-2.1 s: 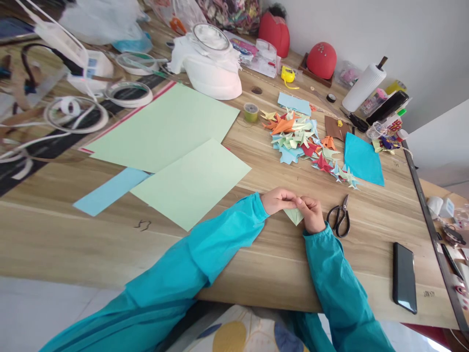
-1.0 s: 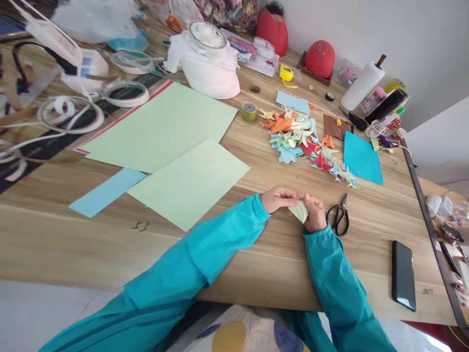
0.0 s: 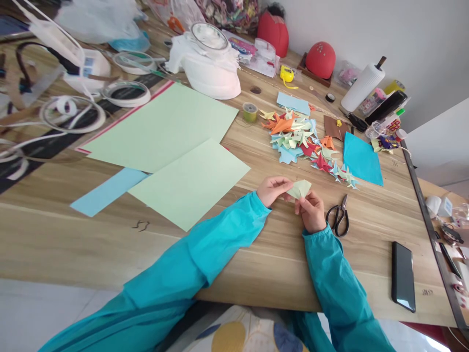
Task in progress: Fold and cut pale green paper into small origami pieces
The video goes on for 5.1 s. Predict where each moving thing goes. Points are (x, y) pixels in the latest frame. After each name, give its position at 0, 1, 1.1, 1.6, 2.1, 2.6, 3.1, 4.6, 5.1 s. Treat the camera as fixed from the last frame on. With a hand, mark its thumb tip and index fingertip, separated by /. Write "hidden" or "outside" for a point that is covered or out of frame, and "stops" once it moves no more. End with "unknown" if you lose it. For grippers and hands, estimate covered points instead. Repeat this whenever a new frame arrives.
small folded pale green paper: (299, 190) (301, 185) (302, 185) (293, 188) (293, 195) (295, 196) stops
left hand: (295, 184)/(292, 188) (293, 181)/(292, 168) (294, 182)/(294, 170) (296, 185)/(297, 176) (297, 189)/(301, 176) (299, 193)/(297, 187) (300, 194)/(298, 189) (299, 190)/(299, 189) (302, 196)/(299, 191)
right hand: (301, 198)/(301, 199) (306, 191)/(305, 193) (308, 192)/(307, 192) (298, 200)/(301, 187) (299, 193)/(301, 194) (300, 194)/(302, 192) (299, 195)/(301, 187) (302, 196)/(301, 193) (304, 194)/(301, 193)

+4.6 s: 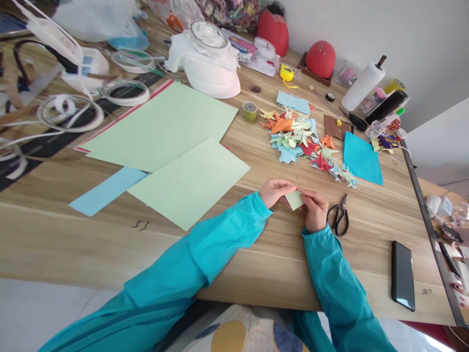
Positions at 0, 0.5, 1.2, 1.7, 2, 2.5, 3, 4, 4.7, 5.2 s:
small folded pale green paper: (295, 198) (296, 198) (295, 198) (300, 193) (300, 191) (300, 190) stops
left hand: (299, 189)/(299, 189) (302, 196)/(299, 190) (299, 190)/(298, 191) (299, 189)/(300, 173) (299, 193)/(302, 191) (300, 193)/(302, 189) (302, 198)/(300, 192) (300, 194)/(297, 188) (302, 194)/(291, 191) (302, 192)/(295, 192)
right hand: (302, 195)/(301, 193) (304, 193)/(301, 193) (302, 192)/(300, 194) (306, 191)/(308, 183) (307, 191)/(305, 185) (305, 193)/(301, 188) (306, 192)/(301, 189) (302, 194)/(302, 190) stops

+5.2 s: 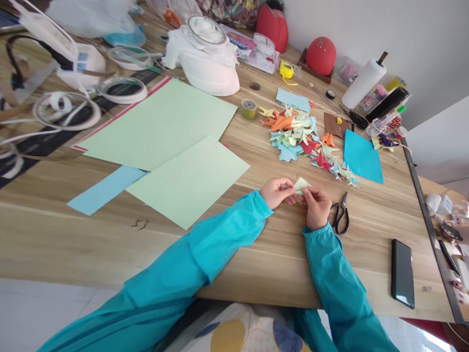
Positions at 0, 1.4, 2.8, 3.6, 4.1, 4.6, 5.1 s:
right hand: (304, 189)/(304, 191) (306, 188)/(310, 193) (311, 188)/(309, 191) (305, 189)/(299, 200) stops

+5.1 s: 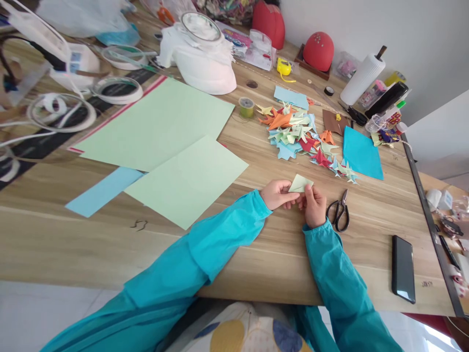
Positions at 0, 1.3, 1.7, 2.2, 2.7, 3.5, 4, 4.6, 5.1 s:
left hand: (304, 195)/(296, 197) (301, 186)/(293, 199) (303, 192)/(295, 200) (303, 195)/(296, 201) (302, 193)/(293, 198) (300, 191)/(292, 197) (300, 186)/(295, 195) (302, 194)/(296, 198) (303, 197)/(296, 201)
right hand: (308, 186)/(301, 198) (301, 189)/(298, 200) (301, 189)/(298, 201) (302, 188)/(299, 200) (303, 188)/(300, 200) (304, 187)/(301, 198) (304, 187)/(301, 199) (305, 187)/(298, 201) (298, 191)/(297, 204)

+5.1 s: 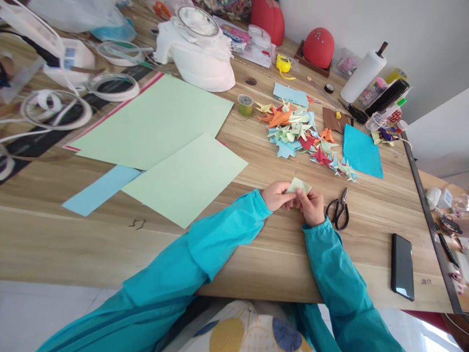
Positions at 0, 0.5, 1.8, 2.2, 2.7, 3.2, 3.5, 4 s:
right hand: (298, 189)/(297, 202) (306, 187)/(301, 209) (297, 191)/(296, 207) (298, 191)/(300, 208) (302, 189)/(299, 210) (297, 192)/(299, 211) (299, 190)/(299, 209) (307, 185)/(298, 208)

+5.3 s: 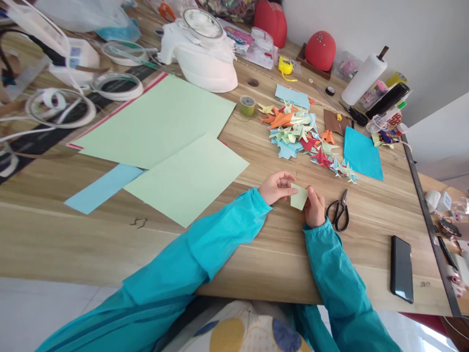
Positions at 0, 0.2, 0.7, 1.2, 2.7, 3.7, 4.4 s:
left hand: (301, 193)/(295, 182) (302, 190)/(292, 182) (300, 185)/(289, 181) stops
right hand: (309, 188)/(303, 199) (309, 187)/(304, 200) (296, 192)/(302, 186) (300, 191)/(299, 182) (297, 190)/(297, 193) (302, 188)/(296, 195) (298, 189)/(296, 195)

